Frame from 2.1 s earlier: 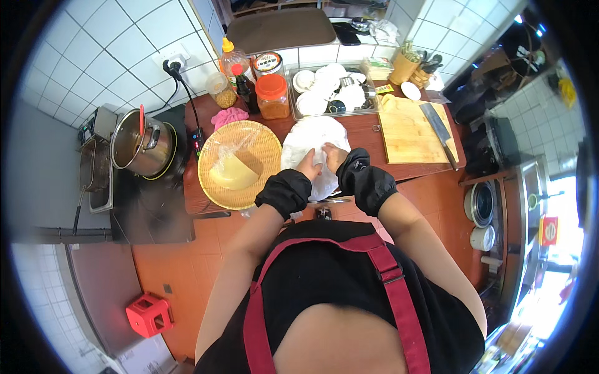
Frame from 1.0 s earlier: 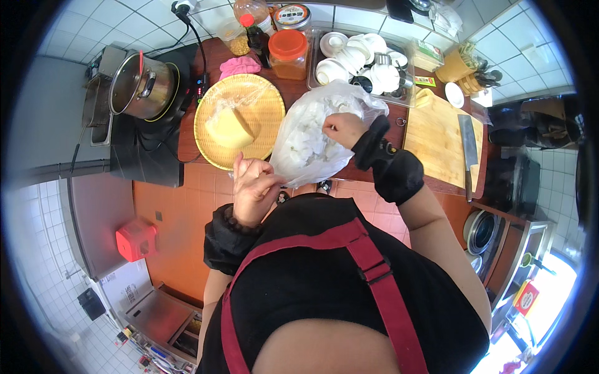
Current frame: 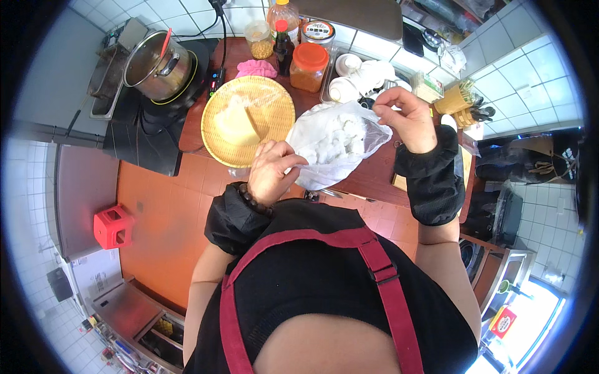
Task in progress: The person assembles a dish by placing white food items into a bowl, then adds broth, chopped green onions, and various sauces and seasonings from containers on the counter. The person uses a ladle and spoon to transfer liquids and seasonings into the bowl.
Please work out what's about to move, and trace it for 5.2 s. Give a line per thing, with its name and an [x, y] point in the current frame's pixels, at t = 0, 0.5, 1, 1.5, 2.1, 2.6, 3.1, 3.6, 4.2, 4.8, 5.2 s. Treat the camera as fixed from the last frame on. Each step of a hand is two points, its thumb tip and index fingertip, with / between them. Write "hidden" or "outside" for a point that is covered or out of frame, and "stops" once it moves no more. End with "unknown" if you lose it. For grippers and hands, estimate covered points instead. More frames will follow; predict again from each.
white plastic bag of noodles: [333, 143] [328, 144] [329, 142] [331, 150] [336, 164] [340, 168] [340, 168] [340, 168] [340, 168] [329, 146] [323, 145]
wide white noodle strip: hidden hidden hidden [366, 109] [390, 101] [394, 100] [404, 107] [349, 120] [346, 129] [369, 88] [453, 72]
left hand: [295, 168]/[303, 163] [293, 172]/[300, 167] [294, 167]/[303, 163] [297, 167]/[304, 157] [355, 145]/[353, 135] [341, 132]/[338, 125] [334, 131]/[336, 128] [333, 124]/[336, 124] [337, 121]/[334, 123] [362, 55]/[369, 55] outside
right hand: [374, 111]/[375, 107] [333, 145]/[335, 144] [332, 149]/[334, 147] [400, 94]/[396, 92] [428, 76]/[421, 72] [456, 77]/[451, 51] [484, 85]/[482, 56] [368, 135]/[363, 121] [355, 150]/[361, 145] [341, 151]/[345, 150] [335, 145]/[339, 144]

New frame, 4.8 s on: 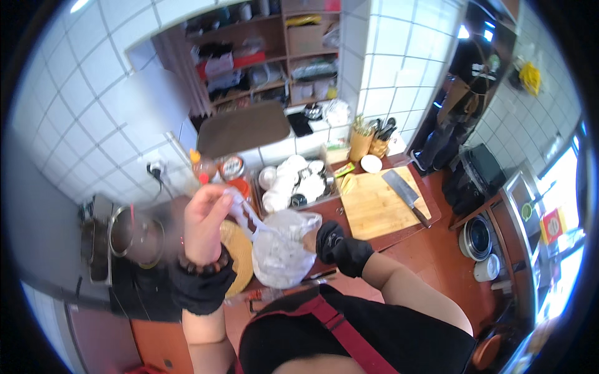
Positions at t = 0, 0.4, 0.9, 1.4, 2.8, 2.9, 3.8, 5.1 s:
wide white noodle strip: [243, 211] [230, 200] [276, 220] [290, 218] hidden hidden outside hidden
left hand: [228, 198]/[234, 194] [185, 178]/[194, 169] [263, 202]/[265, 196] [276, 226]/[273, 219] [265, 242]/[252, 236] [252, 244]/[239, 239] outside unknown
right hand: [300, 246]/[304, 243] [292, 245]/[296, 242] [295, 215]/[270, 227] [306, 199]/[280, 210] [308, 292]/[308, 286] [313, 292]/[309, 284] outside unknown

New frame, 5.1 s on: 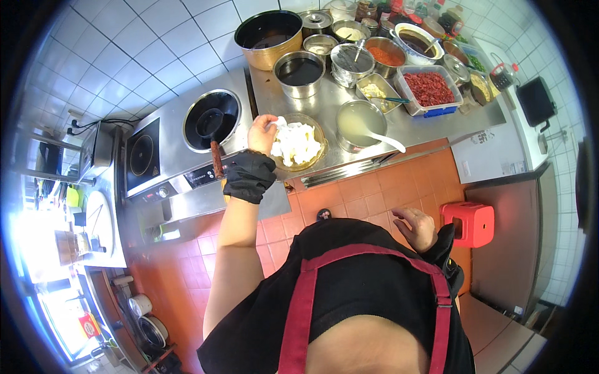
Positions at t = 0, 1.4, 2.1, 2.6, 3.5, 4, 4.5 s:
amber glass bowl of white food: [297, 143] [297, 143] [292, 144] [299, 160] [300, 164] [305, 161] [306, 161]
white plastic ladle: [373, 135] [384, 122] [383, 123] [371, 124] [372, 100] [369, 112] [373, 126]
left hand: [274, 125]/[273, 119] [322, 166]/[308, 169] [295, 170]/[282, 169] [303, 187]/[290, 187] [305, 194]/[296, 186] stops
right hand: [397, 221]/[396, 212] [382, 126]/[383, 126] [391, 125]/[386, 122] [387, 120]/[388, 116] [408, 103]/[405, 96] [392, 113]/[392, 111] [385, 122]/[381, 118]

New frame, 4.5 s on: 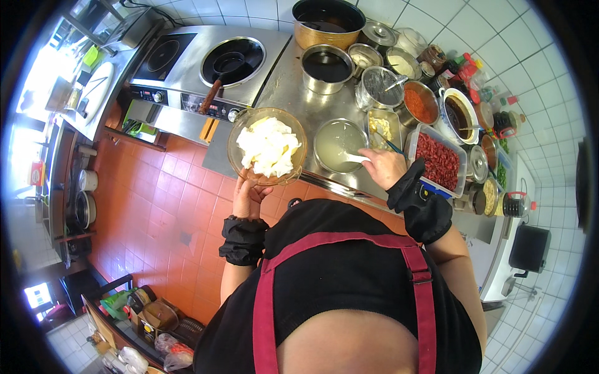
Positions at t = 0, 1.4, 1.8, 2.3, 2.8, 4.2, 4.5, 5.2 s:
amber glass bowl of white food: [268, 147] [272, 148] [271, 147] [272, 140] [277, 130] [272, 127] [272, 127] [278, 130]
white plastic ladle: [351, 157] [355, 148] [357, 144] [358, 152] [354, 147] [358, 149] [350, 157] [352, 159]
left hand: [253, 179]/[250, 163] [255, 180]/[254, 166] [256, 180]/[254, 166] [260, 165]/[260, 154] [254, 154]/[248, 148] outside [249, 142]/[256, 141] [260, 149]/[256, 146]
right hand: [365, 160]/[365, 156] [369, 152]/[371, 150] [388, 161]/[385, 156] [375, 161]/[376, 156] [367, 152]/[370, 150] [371, 156]/[375, 153] [361, 162]/[365, 157] [365, 161]/[367, 157]

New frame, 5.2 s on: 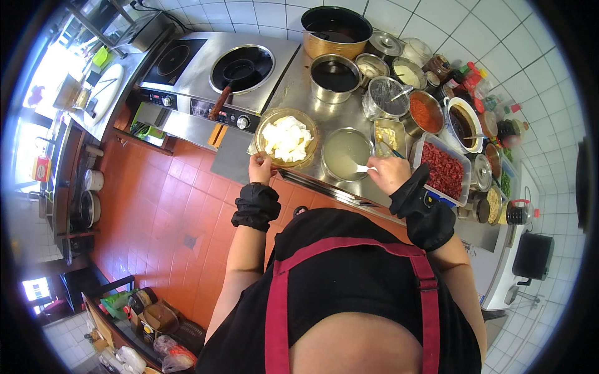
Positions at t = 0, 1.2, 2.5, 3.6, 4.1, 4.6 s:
amber glass bowl of white food: [286, 138] [284, 149] [283, 156] [278, 159] [283, 158] [283, 160]
white plastic ladle: [358, 168] [366, 158] [361, 156] [366, 160] [376, 143] [369, 154]
left hand: [269, 156]/[264, 153] [256, 160]/[256, 163] [271, 181]/[271, 171] [259, 191]/[258, 175] stops
right hand: [371, 170]/[373, 166] [377, 162]/[379, 158] [372, 162]/[376, 158] [381, 169]/[381, 168] [407, 174]/[404, 163] [394, 171]/[396, 165]

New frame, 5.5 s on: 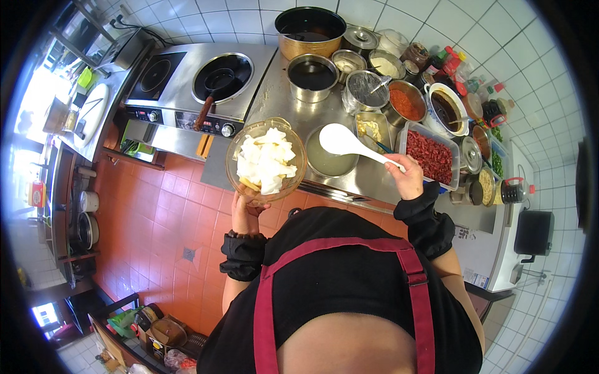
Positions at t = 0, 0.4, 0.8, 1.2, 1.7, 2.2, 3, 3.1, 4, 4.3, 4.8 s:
amber glass bowl of white food: [267, 161] [268, 160] [268, 161] [270, 160] [283, 159] [292, 160] [271, 159] [272, 160] [276, 153] [271, 153] [291, 143]
white plastic ladle: [356, 146] [365, 128] [351, 144] [345, 153] [342, 152] [316, 130] [349, 155] [348, 152] [340, 141] [348, 156] [348, 170]
left hand: [249, 194]/[249, 179] [250, 192]/[250, 177] [250, 192]/[251, 178] [251, 193]/[252, 178] [264, 187]/[266, 174] [270, 187]/[270, 172] [251, 190]/[253, 176] [251, 190]/[253, 177] [259, 185]/[258, 170] [249, 182]/[251, 168] [257, 174]/[261, 154]
right hand: [386, 165]/[386, 158] [398, 158]/[401, 148] [378, 163]/[381, 155] [374, 164]/[373, 161] [380, 162]/[377, 158] [360, 152]/[359, 143] [378, 166]/[379, 162] [381, 164]/[380, 161] [378, 159]/[378, 151] [375, 170]/[374, 163] [377, 168]/[383, 163]

